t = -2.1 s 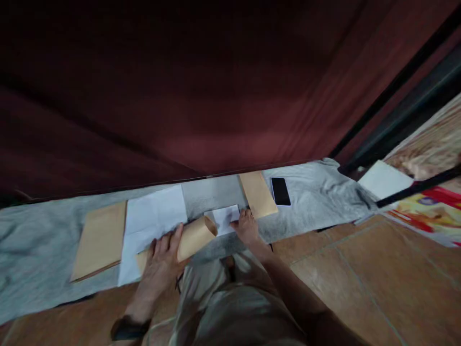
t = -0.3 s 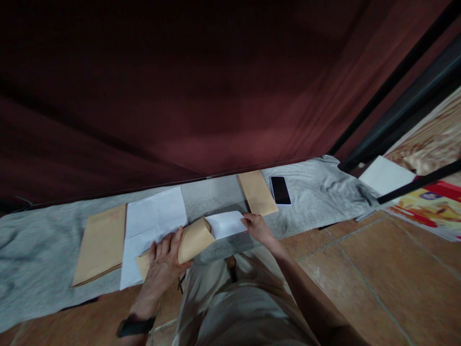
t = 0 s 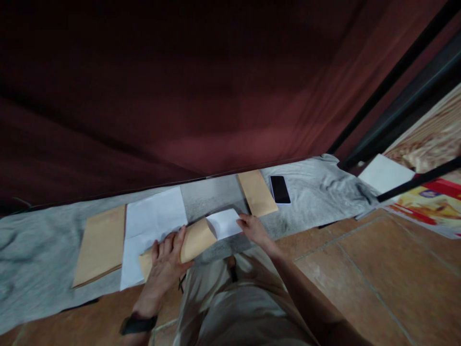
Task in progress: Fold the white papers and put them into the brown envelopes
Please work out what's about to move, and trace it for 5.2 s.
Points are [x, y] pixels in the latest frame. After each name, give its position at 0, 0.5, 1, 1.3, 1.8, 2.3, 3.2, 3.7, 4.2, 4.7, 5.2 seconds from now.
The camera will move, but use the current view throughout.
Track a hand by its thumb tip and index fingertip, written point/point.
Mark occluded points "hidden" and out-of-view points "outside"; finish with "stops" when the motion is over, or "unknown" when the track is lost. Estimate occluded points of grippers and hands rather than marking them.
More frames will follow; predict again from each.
brown envelope: [183, 245] [193, 243] [194, 244] [195, 243] [197, 241] [199, 240] [201, 238] [212, 210] [214, 209] [216, 205] [216, 211]
left hand: [187, 258]/[182, 229] [196, 256]/[191, 225] [198, 255]/[194, 225] [199, 254]/[195, 224] [203, 250]/[200, 224] [205, 250]/[202, 223] [207, 248]/[205, 221] [208, 232]/[193, 220] [229, 231]/[223, 228] [225, 232]/[219, 228] [218, 236]/[213, 229]
right hand: [238, 223]/[237, 228] [229, 228]/[229, 235] [226, 228]/[224, 235] [228, 228]/[224, 235] [227, 229]/[223, 235] [224, 232]/[222, 237] [227, 229]/[229, 224] [234, 218]/[239, 222] [233, 222]/[237, 223] [235, 224]/[236, 222] [238, 226]/[230, 221]

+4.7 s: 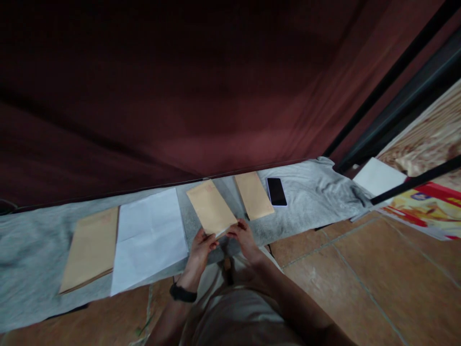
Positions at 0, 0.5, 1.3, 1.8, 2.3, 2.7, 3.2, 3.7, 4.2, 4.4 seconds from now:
left hand: [219, 235]/[214, 231] [213, 239]/[208, 232] [217, 200]/[217, 190] [221, 207]/[222, 196] [223, 221]/[224, 208] [223, 236]/[226, 220] [220, 246]/[223, 231] [215, 246]/[219, 239] [212, 243]/[215, 239] [210, 241]/[212, 240]
right hand: [230, 227]/[232, 225] [234, 229]/[225, 224] [232, 233]/[224, 228] [232, 233]/[224, 228] [233, 235]/[224, 228] [233, 235]/[225, 228] [233, 235]/[224, 227] [230, 236]/[224, 232] stops

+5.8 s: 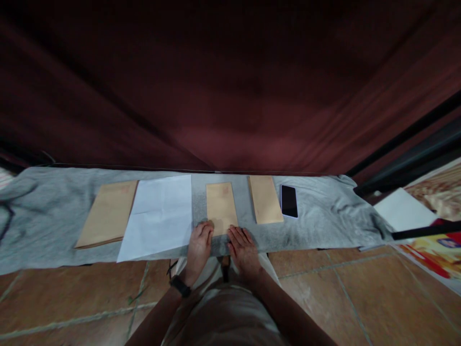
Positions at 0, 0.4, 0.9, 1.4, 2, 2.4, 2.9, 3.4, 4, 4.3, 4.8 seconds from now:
left hand: [211, 232]/[216, 230] [222, 249]/[228, 235] [223, 252]/[227, 234] [221, 251]/[222, 234] [219, 252]/[223, 234] [221, 252]/[222, 235] [223, 250]/[221, 233] [229, 224]/[229, 209] [231, 200]/[228, 189] [230, 204]/[229, 193] [230, 231]/[231, 216]

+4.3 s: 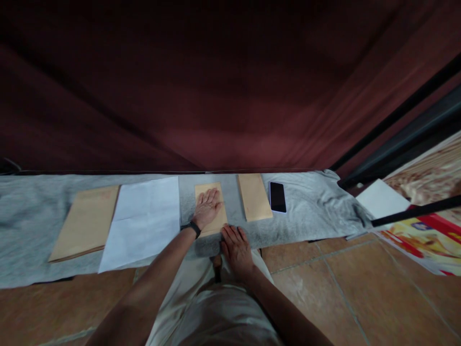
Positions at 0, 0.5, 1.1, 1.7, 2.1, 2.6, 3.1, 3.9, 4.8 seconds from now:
brown envelope: [211, 209] [210, 207] [210, 207] [209, 208] [209, 208] [209, 209] [209, 208] [210, 207] [221, 194]
left hand: [220, 204]/[219, 193] [220, 231]/[221, 216] [215, 254]/[217, 233] [211, 256]/[212, 232] [209, 256]/[210, 231] [208, 255]/[210, 232] [206, 256]/[205, 231] [206, 231]/[199, 220] [217, 227]/[217, 225]
right hand: [224, 243]/[221, 230] [223, 243]/[221, 231] [223, 243]/[220, 230] [224, 243]/[221, 230] [228, 242]/[225, 227] [219, 246]/[215, 232] [225, 244]/[223, 230] [226, 242]/[223, 228] [233, 217]/[231, 219]

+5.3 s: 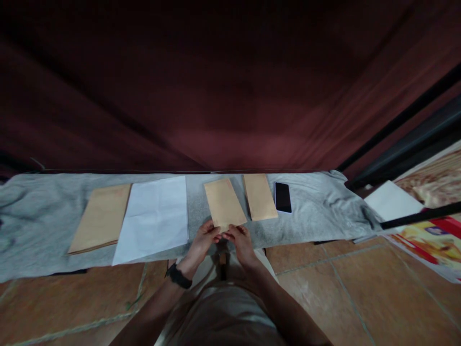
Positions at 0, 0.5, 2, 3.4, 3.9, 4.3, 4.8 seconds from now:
left hand: [224, 229]/[221, 225] [213, 228]/[209, 222] [225, 196]/[226, 187] [229, 230]/[233, 215] [225, 249]/[228, 228] [219, 253]/[221, 231] [213, 253]/[214, 232]

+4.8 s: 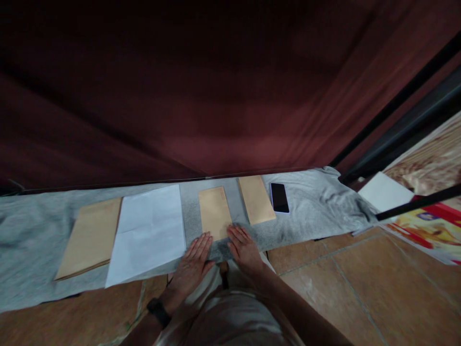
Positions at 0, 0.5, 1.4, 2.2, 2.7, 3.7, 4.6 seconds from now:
left hand: [213, 262]/[213, 240] [214, 261]/[215, 241] [213, 260]/[215, 240] [214, 256]/[214, 240] [226, 222]/[227, 209] [209, 235]/[205, 229] [229, 236]/[226, 235]
right hand: [229, 245]/[224, 232] [225, 232]/[221, 222] [220, 201]/[220, 193] [227, 241]/[224, 228] [227, 247]/[223, 233] [227, 244]/[223, 230] [230, 227]/[228, 228]

